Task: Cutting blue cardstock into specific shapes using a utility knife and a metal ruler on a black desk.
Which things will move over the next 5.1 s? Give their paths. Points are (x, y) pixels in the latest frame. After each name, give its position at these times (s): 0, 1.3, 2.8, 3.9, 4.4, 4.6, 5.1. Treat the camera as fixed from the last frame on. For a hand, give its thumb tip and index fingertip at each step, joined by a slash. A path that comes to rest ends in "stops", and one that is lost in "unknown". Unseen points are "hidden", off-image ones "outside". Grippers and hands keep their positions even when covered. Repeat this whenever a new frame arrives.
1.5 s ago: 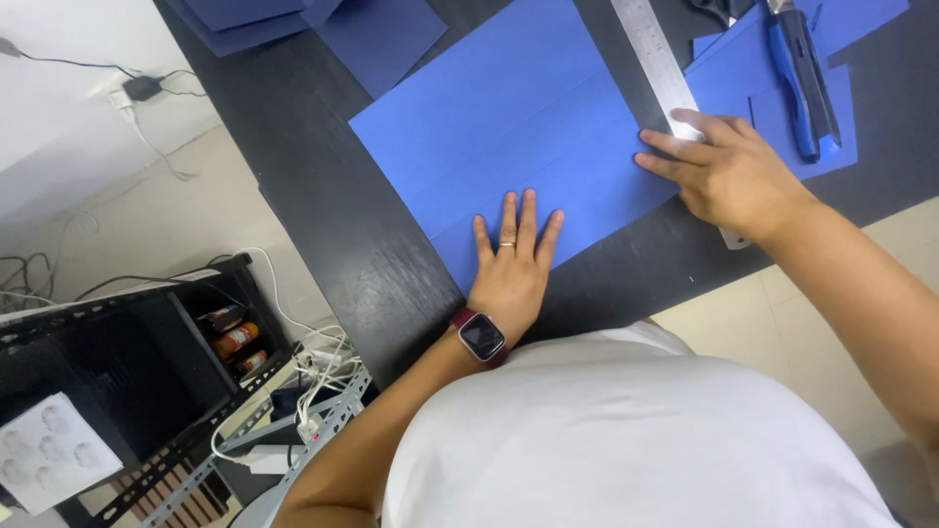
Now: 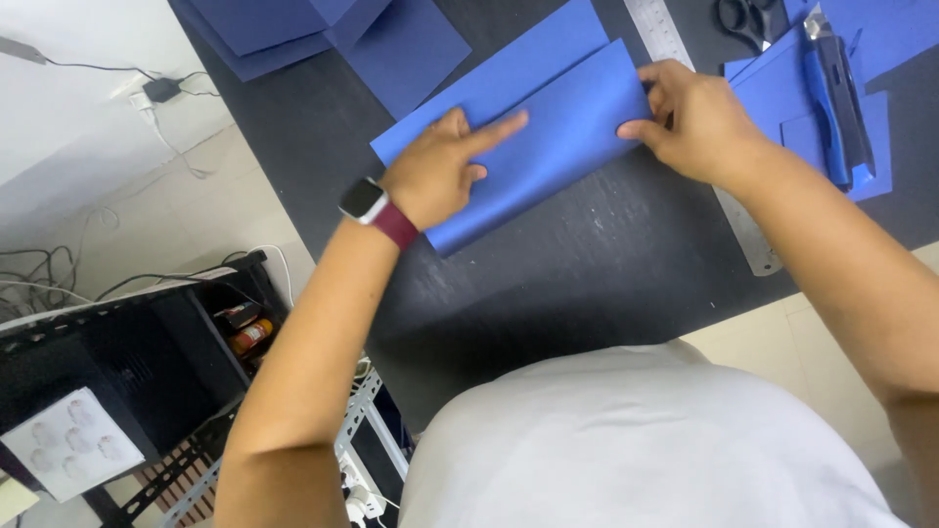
large blue cardstock sheet: (514, 129) (518, 171) (518, 184) (529, 195) (530, 176) (531, 166) (529, 165)
white bone folder: hidden (766, 201) (605, 180) (675, 80) (585, 105) (594, 124) (614, 211)
left hand: (471, 173)/(519, 117) (531, 218)/(497, 158) (583, 227)/(570, 167) (537, 227)/(533, 202) (574, 199)/(564, 144) (574, 196)/(563, 140) (577, 195)/(570, 138)
right hand: (624, 134)/(638, 87) (776, 214)/(767, 196) (593, 188)/(608, 180) (657, 87)/(678, 69) (589, 112)/(595, 121) (603, 143)/(604, 143) (627, 235)/(624, 226)

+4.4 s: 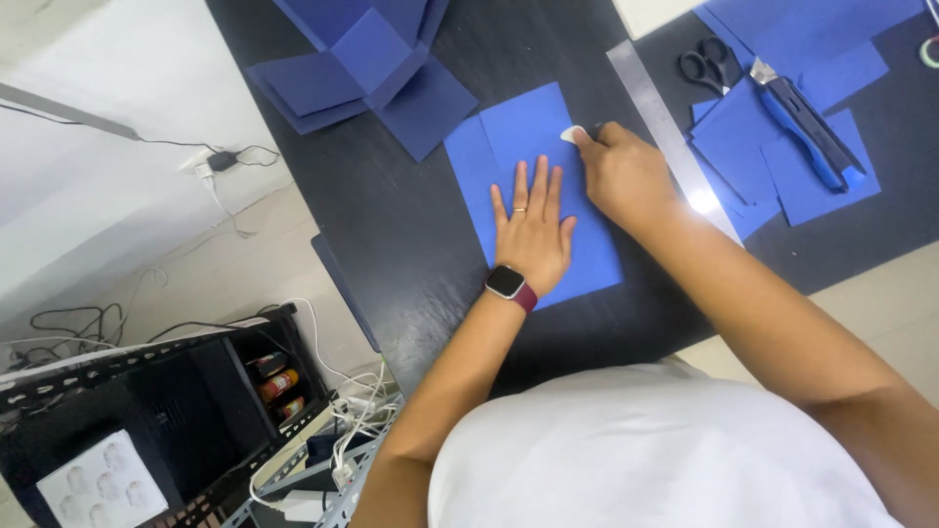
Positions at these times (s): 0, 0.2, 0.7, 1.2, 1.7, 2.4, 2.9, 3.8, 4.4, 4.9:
large blue cardstock sheet: (534, 198) (534, 190) (533, 189) (536, 194) (554, 190) (603, 214) (569, 224) (547, 164) (539, 169) (527, 175)
white bone folder: (578, 138) (587, 154) (612, 230) (639, 295) (717, 255) stops
left hand: (573, 216)/(561, 170) (573, 213)/(560, 166) (576, 212)/(566, 165) (544, 200)/(523, 158) (625, 240)/(591, 165) (574, 301)/(616, 259) (582, 302)/(602, 250) (550, 182)/(572, 146) (537, 251)/(542, 173) (535, 248)/(515, 173)
right hand: (579, 140)/(587, 150) (594, 166)/(596, 167) (622, 244)/(620, 238) (653, 304)/(650, 297) (612, 290)/(639, 232) (684, 144)/(743, 177) (667, 131)/(676, 98) (568, 269)/(549, 214) (566, 278)/(544, 215) (588, 241)/(581, 193)

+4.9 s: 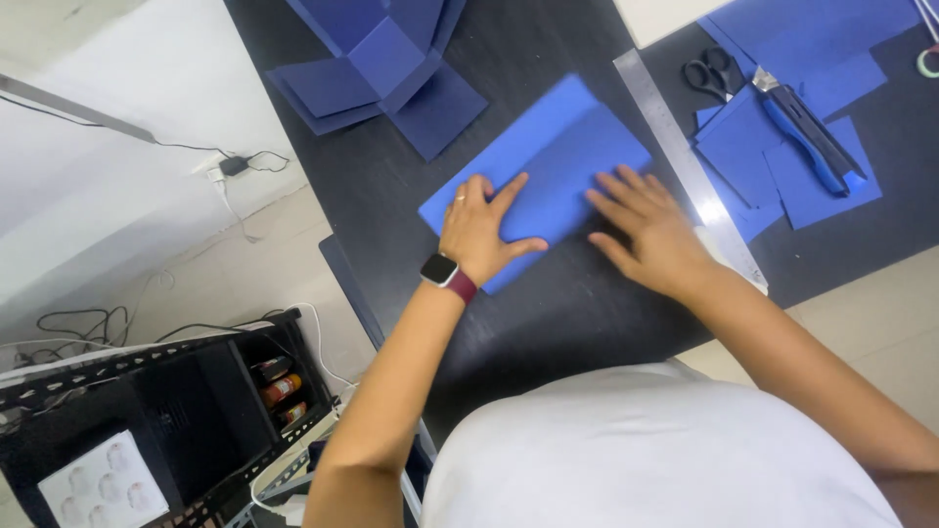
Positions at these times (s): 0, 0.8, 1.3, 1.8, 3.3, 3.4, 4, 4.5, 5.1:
large blue cardstock sheet: (536, 182) (521, 202) (521, 201) (521, 202) (540, 193) (541, 194) (549, 198) (601, 186) (579, 182)
white bone folder: (712, 246) (654, 226) (599, 186) (595, 115) (617, 243) (620, 255) (717, 248) (721, 249) (726, 251)
left hand: (543, 252)/(524, 180) (586, 240)/(571, 190) (587, 236)/(566, 188) (587, 239)/(566, 187) (581, 234)/(574, 191) (581, 235)/(575, 191) (515, 238)/(507, 199) (636, 311)/(634, 217) (590, 268)/(597, 241)
right hand: (595, 245)/(588, 199) (665, 225)/(657, 217) (580, 190)/(596, 184) (578, 127)/(590, 116) (625, 256)/(621, 254) (629, 271)/(625, 268) (706, 268)/(710, 248) (704, 243)/(720, 197) (792, 153)/(750, 149)

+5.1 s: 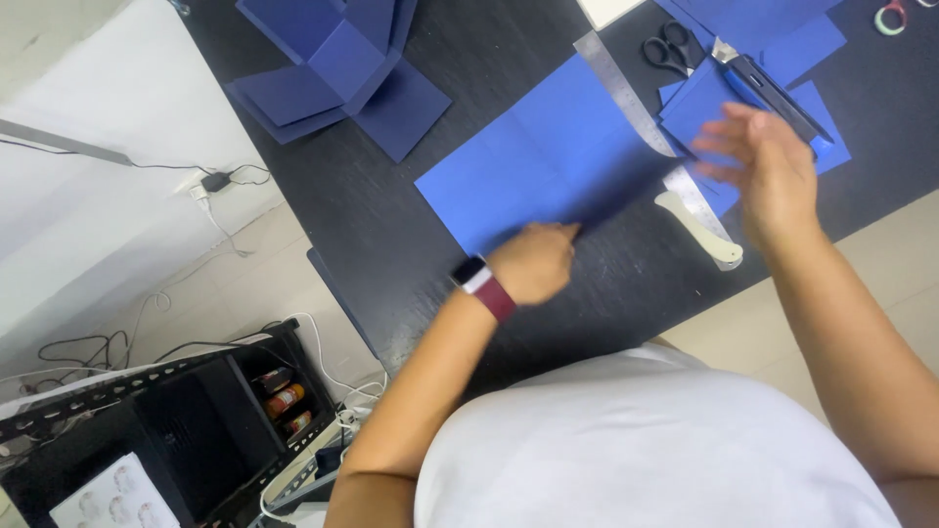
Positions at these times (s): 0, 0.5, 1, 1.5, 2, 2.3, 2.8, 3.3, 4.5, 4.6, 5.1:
large blue cardstock sheet: (546, 169) (536, 155) (536, 158) (503, 184) (512, 201) (508, 201) (507, 198) (507, 198) (510, 205) (511, 205) (541, 180)
white bone folder: (698, 230) (698, 230) (698, 230) (688, 219) (676, 197) (582, 187) (547, 139) (535, 101) (615, 291) (647, 251) (704, 213)
left hand: (564, 255)/(570, 226) (523, 187)/(540, 142) (549, 243)/(538, 165) (518, 219)/(491, 166) (559, 229)/(548, 193) (584, 233)/(544, 155) (582, 232)/(537, 147) (585, 231)/(529, 144) (503, 190)/(483, 154) (466, 210)/(460, 179) (620, 264)/(587, 188)
right hand: (748, 122)/(710, 122) (568, 248)/(552, 196) (560, 265)/(550, 198) (680, 232)/(682, 196) (682, 228)/(680, 188) (598, 210)/(591, 185) (560, 165)/(551, 138) (545, 125)/(535, 98) (639, 317)/(632, 297) (666, 292)/(652, 266) (629, 228)/(635, 253)

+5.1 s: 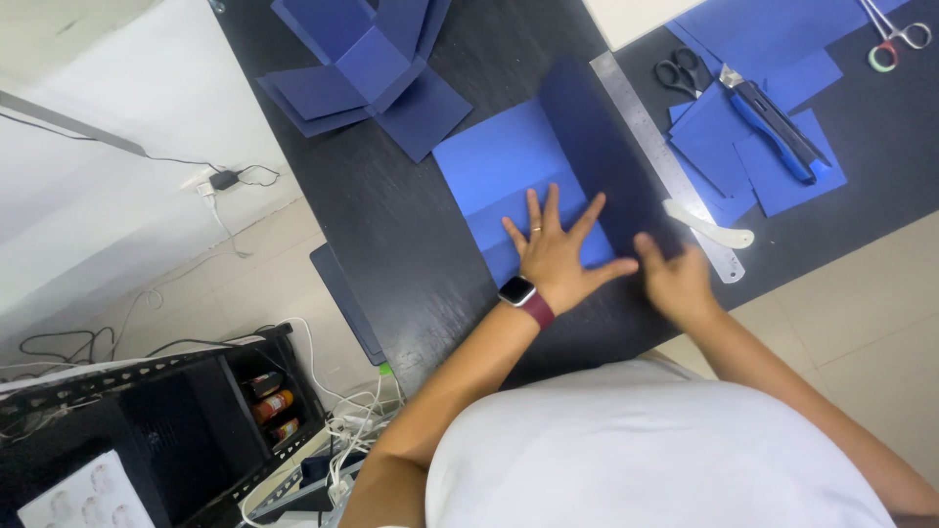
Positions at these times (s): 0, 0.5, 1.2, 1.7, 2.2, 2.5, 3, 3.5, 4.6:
large blue cardstock sheet: (558, 188) (582, 210) (539, 180) (537, 182) (541, 184) (543, 186) (512, 194) stops
white bone folder: (709, 227) (709, 227) (709, 227) (709, 227) (709, 227) (709, 227) (683, 215) (586, 198) (578, 132)
left hand: (633, 269)/(602, 197) (547, 293)/(575, 250) (537, 208)/(528, 155) (570, 250)/(564, 182) (572, 256)/(578, 194) (574, 245)/(568, 192) (568, 225)/(558, 182) (566, 225)/(558, 177) (555, 221)/(555, 178)
right hand: (640, 239)/(644, 264) (650, 139)/(703, 144) (591, 244)/(572, 212) (586, 253)/(570, 207) (588, 275)/(574, 215) (598, 250)/(589, 207) (701, 228)/(703, 220) (565, 201)/(590, 196) (602, 146)/(591, 135)

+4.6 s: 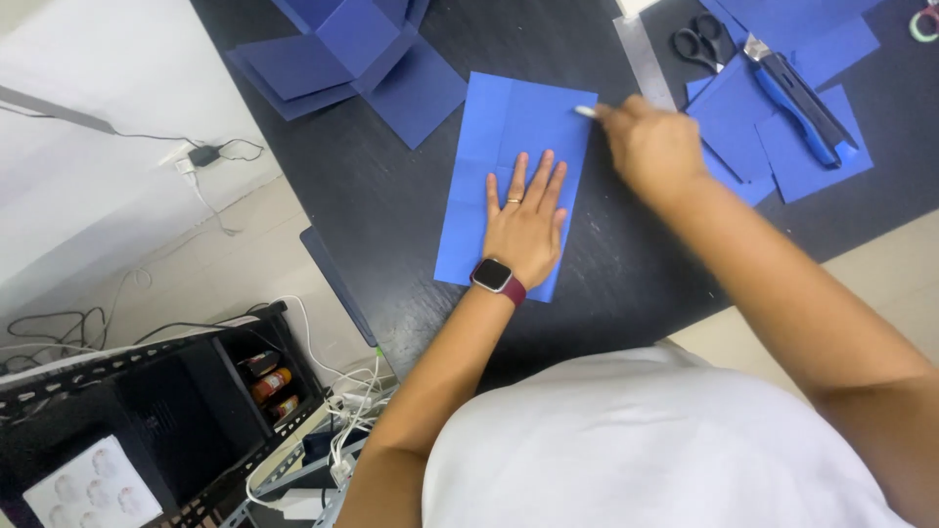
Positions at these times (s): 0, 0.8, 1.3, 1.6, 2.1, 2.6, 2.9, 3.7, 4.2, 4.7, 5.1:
large blue cardstock sheet: (516, 186) (519, 183) (533, 196) (540, 197) (538, 196) (565, 188) (566, 176) (546, 132) (544, 121) stops
metal ruler: (653, 88) (653, 88) (653, 88) (653, 88) (674, 144) (668, 138) (700, 161) (581, 203) (595, 213) (593, 201) (590, 195)
white bone folder: (588, 111) (566, 279) (682, 206) (788, 155) (809, 169) stops
blue and black utility knife: (798, 101) (798, 101) (798, 101) (798, 101) (798, 101) (798, 101) (798, 101) (798, 101) (800, 95) (749, 101) (609, 172)
left hand: (563, 211)/(564, 164) (546, 216)/(564, 162) (533, 223)/(476, 174) (574, 236)/(500, 183) (560, 236)/(547, 221) (597, 273)/(587, 233) (604, 298)/(573, 255) (594, 236)/(546, 164) (601, 226)/(552, 153) stops
right hand: (615, 128)/(603, 115) (588, 305)/(573, 278) (695, 247)/(685, 224) (748, 190)/(774, 174) (688, 228)/(712, 213) (688, 233)/(715, 196) (729, 247)/(736, 209) (623, 288)/(630, 256) (799, 156)/(844, 114) (747, 144)/(753, 104) (630, 208)/(628, 161)

